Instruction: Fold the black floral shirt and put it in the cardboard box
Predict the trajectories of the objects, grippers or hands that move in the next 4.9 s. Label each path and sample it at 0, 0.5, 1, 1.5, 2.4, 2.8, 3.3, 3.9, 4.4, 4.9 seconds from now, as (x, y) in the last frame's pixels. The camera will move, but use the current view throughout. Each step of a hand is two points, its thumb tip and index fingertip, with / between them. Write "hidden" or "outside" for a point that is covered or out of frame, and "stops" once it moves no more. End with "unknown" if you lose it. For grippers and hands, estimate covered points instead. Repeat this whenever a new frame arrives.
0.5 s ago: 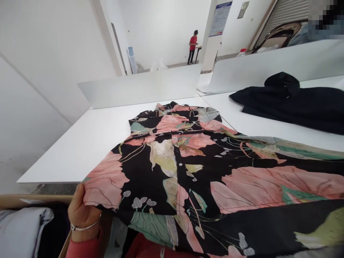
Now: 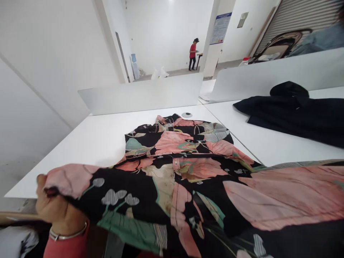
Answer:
black floral shirt: (180, 176) (182, 145) (181, 146) (180, 147) (180, 148) (181, 148) (181, 146) (176, 145) (177, 144) (175, 152)
left hand: (60, 161)/(87, 157) (125, 129)/(130, 128) (133, 125)/(138, 130) (165, 137)/(164, 137) (175, 133)/(174, 126) (188, 121)/(185, 120) (150, 136)/(150, 130) (124, 169)/(130, 162) (122, 164)/(125, 163) (109, 172)/(117, 168)

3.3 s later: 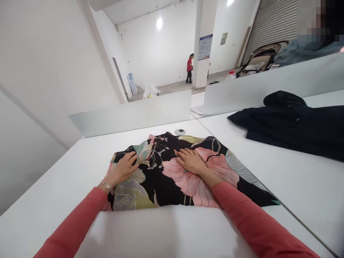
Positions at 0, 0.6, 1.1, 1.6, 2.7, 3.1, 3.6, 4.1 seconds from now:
black floral shirt: (175, 174) (167, 177) (168, 174) (165, 186) (158, 199) (154, 195) (159, 198) (136, 200)
left hand: (138, 164)/(139, 156) (106, 212)/(114, 200) (104, 204)/(110, 201) (89, 216)/(100, 208) outside outside/(283, 256) outside/(266, 240) (146, 209)/(160, 203)
right hand: (177, 159)/(176, 152) (209, 196)/(198, 181) (248, 200)/(229, 189) (280, 235)/(246, 218) (239, 177)/(250, 174) (219, 167)/(228, 162) (221, 168)/(223, 167) (172, 142)/(173, 142)

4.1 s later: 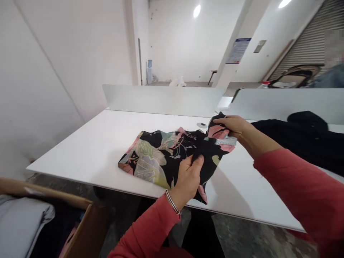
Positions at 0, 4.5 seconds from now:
black floral shirt: (175, 158) outside
right hand: (212, 122)/(215, 122) outside

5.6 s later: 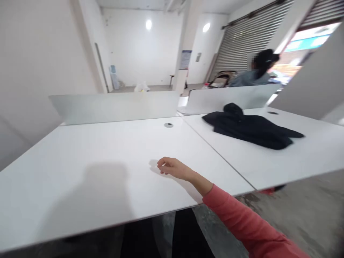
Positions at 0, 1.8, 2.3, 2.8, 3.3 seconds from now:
dark navy hoodie: (248, 128) (255, 118) (257, 119) (264, 139) (244, 147)
right hand: (160, 170)/(158, 168) (236, 133)/(233, 129) (237, 139)/(231, 139) (251, 173)/(244, 175) (231, 138)/(233, 137)

